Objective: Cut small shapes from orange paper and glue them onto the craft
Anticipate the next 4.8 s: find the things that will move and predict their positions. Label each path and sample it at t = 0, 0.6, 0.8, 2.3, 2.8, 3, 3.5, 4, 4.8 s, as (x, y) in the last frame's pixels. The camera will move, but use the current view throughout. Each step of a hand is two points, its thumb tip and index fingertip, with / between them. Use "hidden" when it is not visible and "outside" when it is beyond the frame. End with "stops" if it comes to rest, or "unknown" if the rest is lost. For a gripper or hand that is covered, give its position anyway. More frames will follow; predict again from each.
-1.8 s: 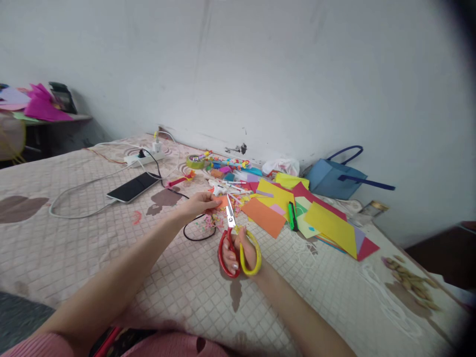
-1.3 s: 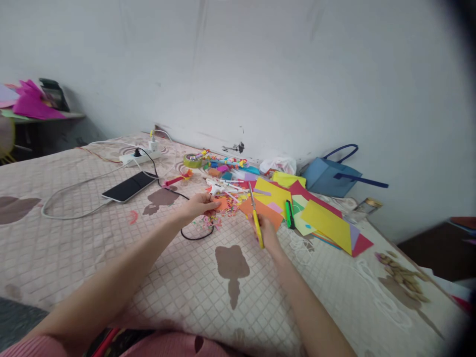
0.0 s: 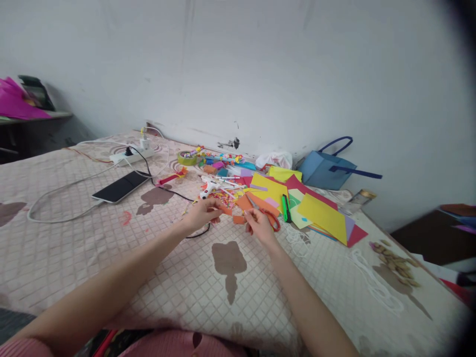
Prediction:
small orange paper piece: (239, 220) (232, 218) stops
left hand: (226, 213)/(224, 213) (232, 214)/(228, 219) (234, 221)/(226, 223) (233, 217)/(227, 214) (234, 220)/(229, 222) stops
right hand: (244, 212)/(243, 217) (232, 222)/(235, 224) (233, 220)/(233, 224) (233, 220)/(233, 225) (234, 220)/(234, 223) (234, 221)/(234, 222) (234, 220)/(235, 224) (236, 218)/(237, 225) (238, 216)/(238, 225)

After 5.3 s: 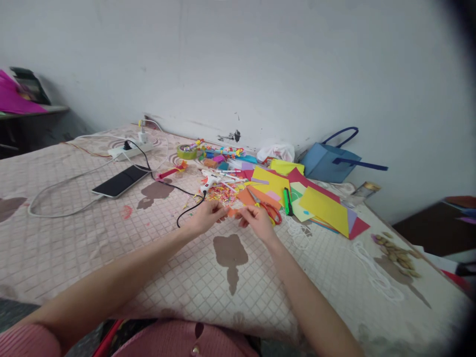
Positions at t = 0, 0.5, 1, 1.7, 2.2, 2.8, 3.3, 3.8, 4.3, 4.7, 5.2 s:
left hand: (231, 210)/(224, 218) (224, 218)/(224, 214) (234, 213)/(230, 208) (235, 215)/(229, 215) (236, 216)/(228, 209) (237, 217)/(229, 219) (236, 215)/(228, 218) (237, 216)/(230, 221) (236, 214)/(229, 219) stops
right hand: (242, 209)/(239, 216) (243, 217)/(238, 216) (241, 210)/(234, 208) (237, 211)/(237, 215) (240, 207)/(236, 216) (235, 212)/(235, 216) (242, 206)/(237, 216) (236, 211)/(235, 216) stops

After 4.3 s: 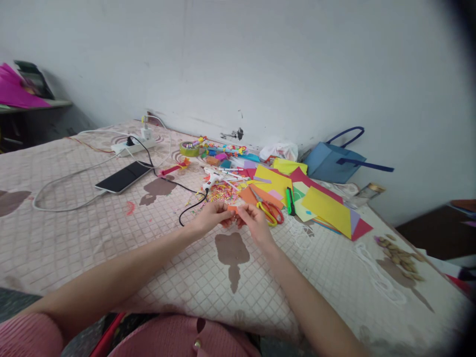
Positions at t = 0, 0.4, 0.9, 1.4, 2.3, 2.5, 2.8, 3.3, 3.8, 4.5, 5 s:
red and yellow scissors: (263, 204) (263, 204) (263, 204) (263, 204) (263, 204) (263, 204) (262, 204) (272, 190) (252, 202) (250, 204) (251, 199)
small orange paper piece: (233, 209) (234, 210) (233, 209) (234, 210) (233, 212) (230, 205) (229, 205) (227, 201) (233, 213) stops
left hand: (239, 213)/(232, 218) (235, 208)/(230, 215) (237, 210)/(229, 216) (237, 214)/(229, 218) (234, 210)/(226, 215) (231, 203)/(223, 209) (230, 202)/(222, 208) (230, 199)/(222, 204) (237, 213)/(231, 217) (238, 208)/(230, 213) (235, 208)/(226, 214)
right hand: (240, 208)/(237, 215) (239, 209)/(239, 217) (238, 210)/(237, 217) (237, 209)/(237, 217) (241, 208)/(241, 215) (255, 205)/(259, 208) (262, 209)/(270, 207) (264, 197)/(267, 201) (235, 209)/(242, 213) (233, 212)/(239, 213) (238, 208)/(242, 211)

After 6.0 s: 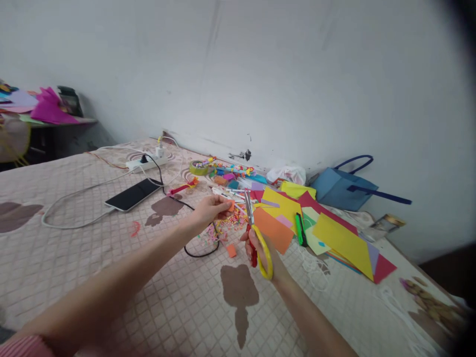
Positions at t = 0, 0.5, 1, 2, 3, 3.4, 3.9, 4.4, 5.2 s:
red and yellow scissors: (253, 228) (246, 239) (242, 243) stops
right hand: (249, 232)/(243, 243) (241, 245)/(239, 255) (234, 251)/(233, 257) (234, 250)/(238, 262) (235, 250)/(241, 262) stops

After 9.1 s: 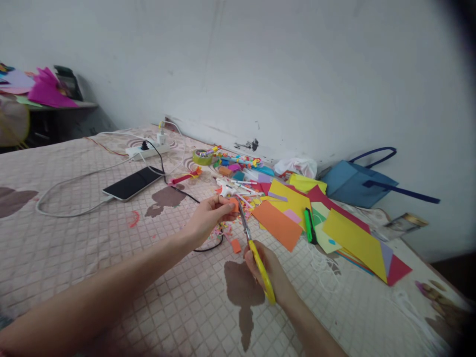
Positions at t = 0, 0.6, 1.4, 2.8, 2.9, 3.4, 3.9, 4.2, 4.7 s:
red and yellow scissors: (251, 241) (250, 241) (273, 230) (251, 242) stops
small orange paper piece: (234, 206) (233, 207) (250, 239) (234, 206) stops
left hand: (240, 206)/(233, 209) (238, 206)/(232, 209) (249, 238)/(252, 240) (237, 202)/(231, 208) stops
right hand: (243, 249)/(247, 261) (241, 249)/(247, 260) (258, 239)/(260, 244) (244, 248)/(250, 263) stops

